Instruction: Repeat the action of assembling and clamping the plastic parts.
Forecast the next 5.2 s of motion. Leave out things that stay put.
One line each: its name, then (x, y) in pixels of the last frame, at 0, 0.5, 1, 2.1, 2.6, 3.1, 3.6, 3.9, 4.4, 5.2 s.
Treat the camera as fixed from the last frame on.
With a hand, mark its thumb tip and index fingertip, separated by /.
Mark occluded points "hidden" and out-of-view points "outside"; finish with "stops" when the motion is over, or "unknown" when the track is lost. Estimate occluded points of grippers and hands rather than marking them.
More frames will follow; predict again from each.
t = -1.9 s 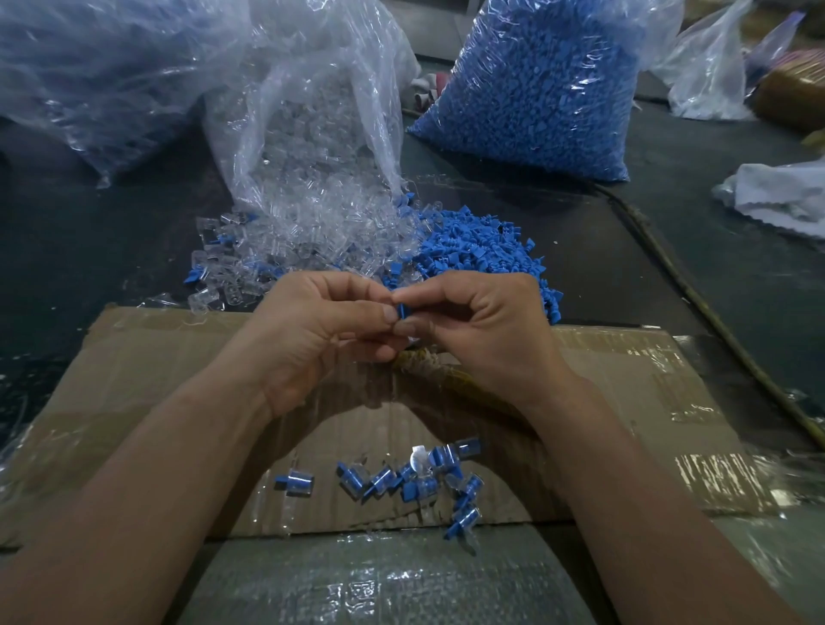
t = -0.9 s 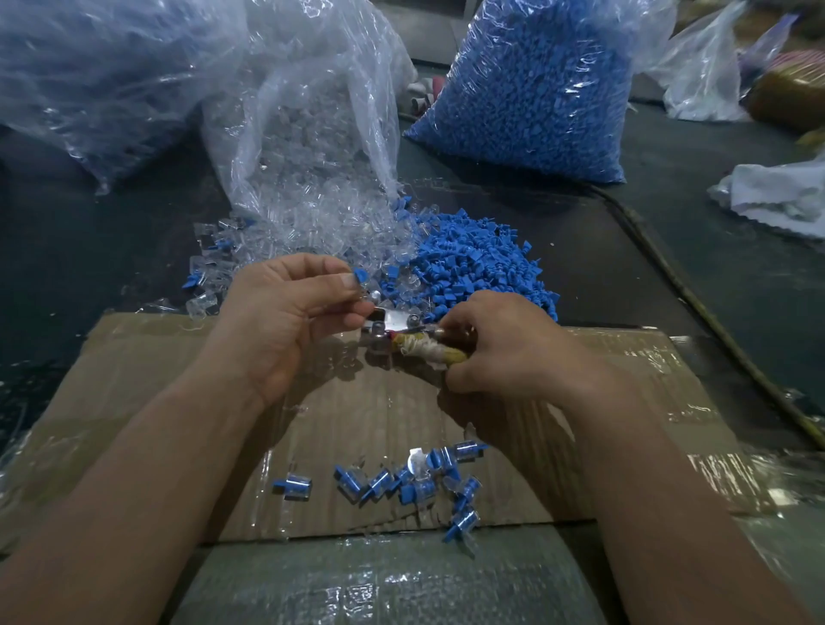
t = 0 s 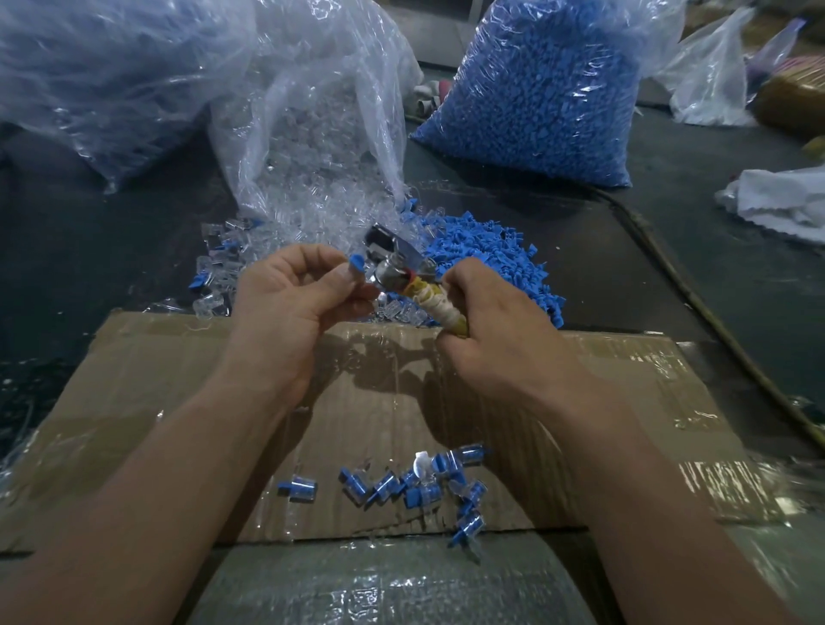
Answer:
metal pliers with wrapped handle: (428, 292) (422, 302) (422, 304) (420, 339) (423, 368) (433, 373) stops
blue and clear plastic part: (360, 265) (359, 266) (358, 271) (402, 424) stops
blue and clear plastic part: hidden hidden hidden hidden hidden hidden hidden hidden (345, 296) (396, 300)
left hand: (359, 276)/(355, 265) (366, 278)/(358, 267) (365, 282)/(358, 271) (306, 284)/(291, 260) (288, 301)/(296, 283) (297, 273)/(301, 280) (312, 288)/(324, 270) (310, 283)/(320, 248) (341, 289)/(347, 287) (393, 311)/(395, 294)
right hand: (432, 333)/(437, 301) (423, 340)/(425, 315) (419, 341)/(419, 315) (405, 371)/(428, 333) (403, 414)/(406, 328) (483, 278)/(490, 290) (446, 309)/(458, 305) (460, 306)/(453, 300) (486, 283)/(475, 274) (402, 300)/(408, 306)

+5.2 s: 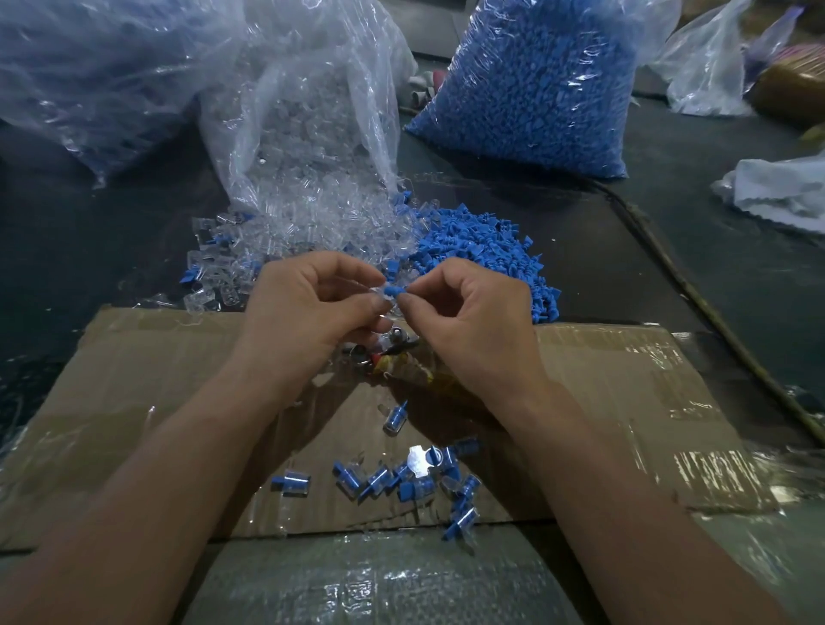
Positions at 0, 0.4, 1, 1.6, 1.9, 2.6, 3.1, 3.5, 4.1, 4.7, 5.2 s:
metal pliers with wrapped handle: (406, 366) (406, 366) (406, 366) (406, 366) (406, 366) (412, 347) (439, 284) (417, 283) (409, 290) (407, 295) (406, 299)
blue and clear plastic part: (388, 292) (387, 292) (388, 298) (387, 305) (379, 294) (349, 267) (343, 258) (350, 257) (349, 258) (348, 265) (349, 268)
left hand: (385, 304)/(387, 287) (379, 300)/(391, 285) (381, 304)/(383, 295) (385, 316)/(383, 304) (376, 300)/(374, 292) (344, 275)/(344, 263) (341, 265)/(337, 254) (349, 266)/(350, 255) (352, 263)/(347, 253) (357, 267)/(352, 260) (355, 271)/(353, 265)
right hand: (394, 293)/(400, 298) (374, 303)/(388, 271) (381, 312)/(376, 276) (381, 322)/(377, 284) (394, 323)/(394, 283) (422, 365)/(422, 338) (441, 304)/(455, 292) (406, 311)/(429, 292) (399, 316)/(421, 301) (404, 328)/(421, 315) (402, 330)/(417, 313)

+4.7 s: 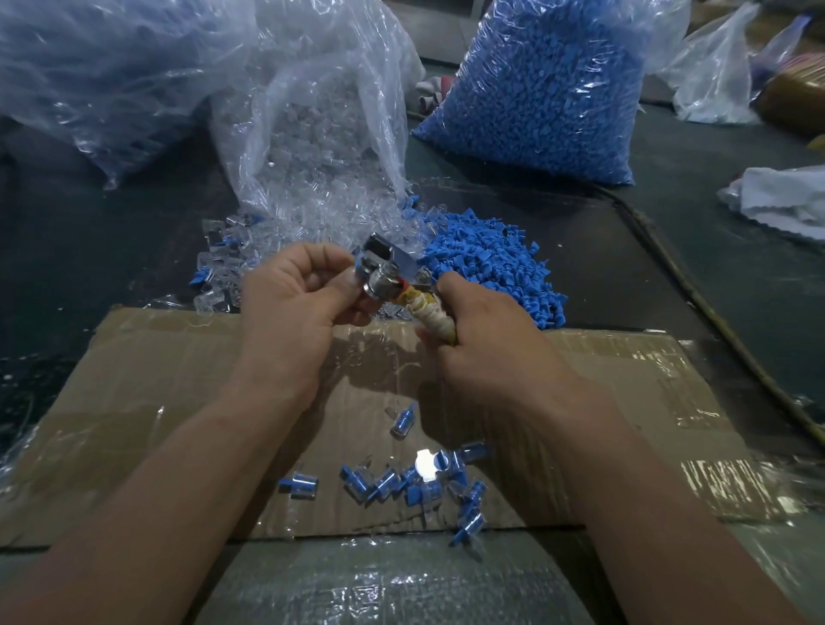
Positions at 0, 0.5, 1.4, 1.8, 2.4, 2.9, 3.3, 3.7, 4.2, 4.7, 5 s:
metal pliers with wrapped handle: (418, 299) (416, 303) (423, 297) (418, 298) (421, 293) (453, 291) (433, 337) (420, 359) (433, 370) stops
blue and clear plastic part: (358, 268) (359, 272) (362, 260) (359, 260) (363, 259) (419, 369) (421, 448) stops
blue and clear plastic part: hidden hidden hidden hidden hidden hidden hidden hidden (330, 286) (381, 293) (386, 306)
left hand: (368, 271)/(364, 264) (366, 275)/(364, 268) (369, 268)/(367, 259) (364, 266)/(363, 259) (364, 266)/(362, 259) (414, 367)/(424, 358) (428, 406)/(430, 380) (337, 290)/(317, 268) (330, 266)/(335, 273) (372, 286)/(379, 293) (386, 297)/(388, 302)
right hand: (413, 332)/(430, 320) (411, 334)/(426, 317) (412, 320)/(422, 300) (415, 326)/(424, 308) (413, 319)/(424, 298) (444, 316)/(461, 293) (414, 370)/(427, 318) (407, 410)/(411, 325) (467, 278)/(473, 290) (461, 292)/(454, 279) (465, 287)/(458, 280)

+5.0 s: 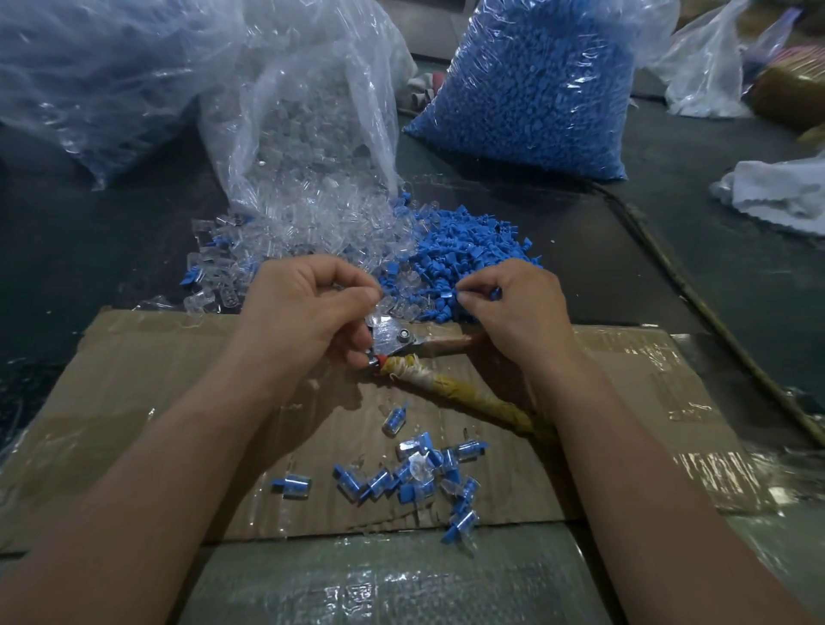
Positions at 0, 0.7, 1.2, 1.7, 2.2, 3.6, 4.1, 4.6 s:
blue and clear plastic part: (378, 304) (391, 283) (389, 290) (390, 291) (394, 290) (394, 301) (379, 291) (376, 284)
left hand: (377, 295)/(379, 300) (398, 297)/(403, 283) (381, 302)/(387, 279) (389, 297)/(399, 282) (387, 299)/(392, 282) (398, 310)/(392, 302) (379, 299)/(373, 289) (372, 291)/(366, 282)
right hand: (458, 284)/(451, 278) (418, 267)/(413, 273) (402, 281)/(402, 284) (380, 299)/(390, 288) (391, 307)/(385, 257) (389, 313)/(383, 269) (427, 336)/(432, 309) (429, 391)/(423, 334)

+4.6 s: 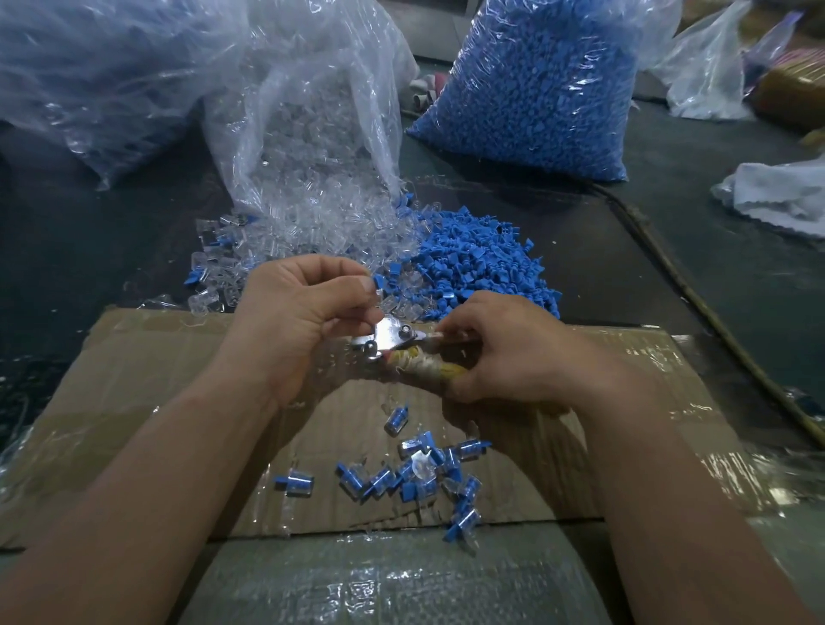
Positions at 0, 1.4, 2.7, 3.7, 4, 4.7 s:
metal pliers with wrapped handle: (423, 358) (427, 287) (418, 298) (432, 309) (422, 335) (417, 355)
blue and clear plastic part: (379, 283) (360, 260) (355, 263) (419, 420) (444, 421) (444, 421)
left hand: (375, 291)/(369, 281) (361, 270)/(356, 259) (362, 270)/(360, 263) (422, 407)/(435, 398) (320, 268)/(319, 255) (302, 291)/(303, 280)
right hand: (431, 390)/(425, 333) (413, 310)/(438, 293) (407, 325)/(430, 314) (415, 343)/(445, 303) (407, 375)/(429, 319) (400, 362)/(421, 334)

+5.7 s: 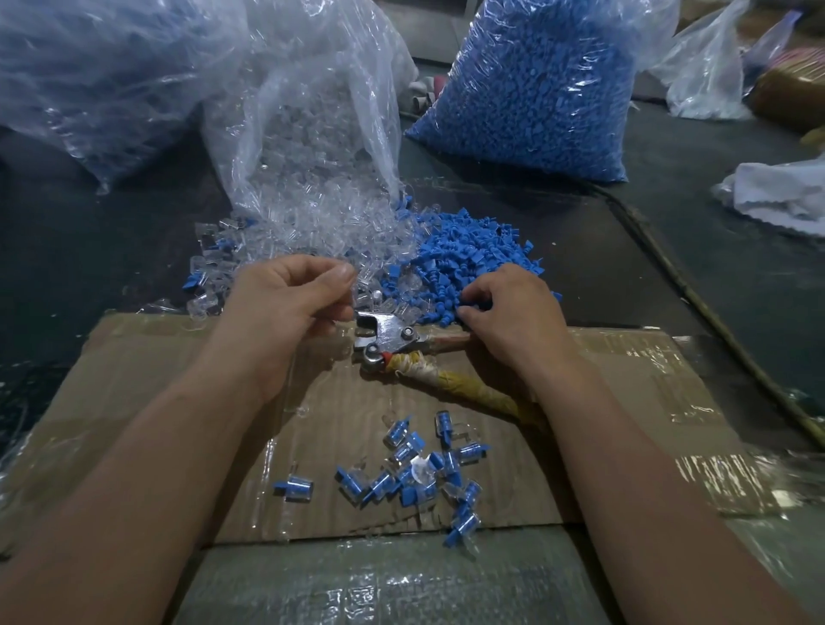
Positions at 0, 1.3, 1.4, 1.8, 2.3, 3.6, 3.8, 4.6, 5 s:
clear plastic housing: (351, 274) (367, 287) (368, 287) (370, 287) (382, 289) (387, 304) (387, 306) (397, 301) (392, 306)
small blue plastic insert: hidden hidden hidden hidden (434, 277) (399, 299) (392, 302) (405, 296) (397, 303)
left hand: (356, 275)/(358, 277) (359, 298)/(365, 281) (359, 298)/(365, 281) (358, 299)/(367, 281) (371, 300)/(386, 282) (383, 288)/(395, 298) (387, 288)/(392, 296) (399, 312)/(414, 292) (401, 315)/(403, 305)
right hand: (454, 299)/(458, 291) (455, 298)/(456, 296) (453, 302)/(453, 294) (463, 285)/(467, 283) (417, 290)/(420, 276) (388, 316)/(396, 291) (391, 325)/(396, 298) (395, 314)/(412, 289) (383, 324)/(395, 300)

